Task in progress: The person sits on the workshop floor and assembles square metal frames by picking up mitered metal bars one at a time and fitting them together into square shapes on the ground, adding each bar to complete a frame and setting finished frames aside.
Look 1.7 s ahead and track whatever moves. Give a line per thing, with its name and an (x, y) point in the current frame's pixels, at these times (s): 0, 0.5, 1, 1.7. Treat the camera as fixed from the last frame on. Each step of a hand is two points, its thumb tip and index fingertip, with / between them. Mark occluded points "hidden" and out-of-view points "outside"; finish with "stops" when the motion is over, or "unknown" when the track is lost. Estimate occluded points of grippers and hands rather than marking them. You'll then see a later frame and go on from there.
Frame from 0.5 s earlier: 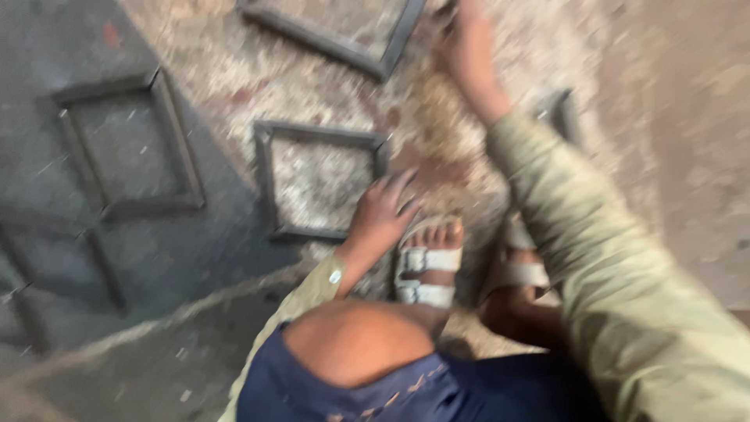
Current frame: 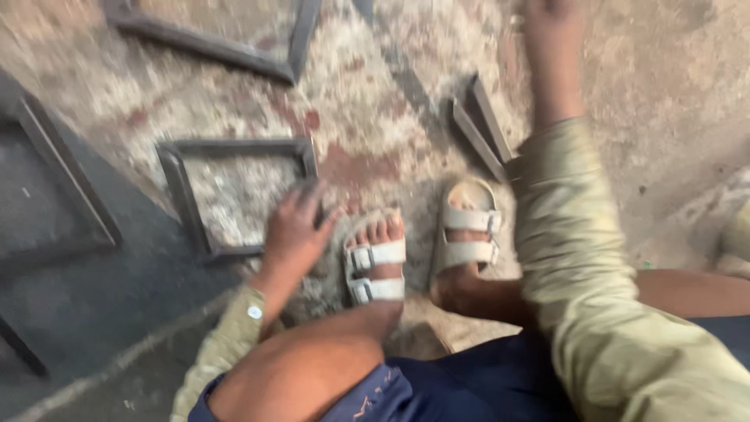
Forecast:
bunch of short mitered metal bars: (482, 129) (479, 154) outside (584, 120)
left hand: (341, 213)/(325, 180) (272, 265)/(253, 244) (224, 308)/(200, 293) (362, 150)/(358, 123)
right hand: outside (478, 110)/(501, 91) (616, 76)/(656, 15) (566, 168)/(565, 111)

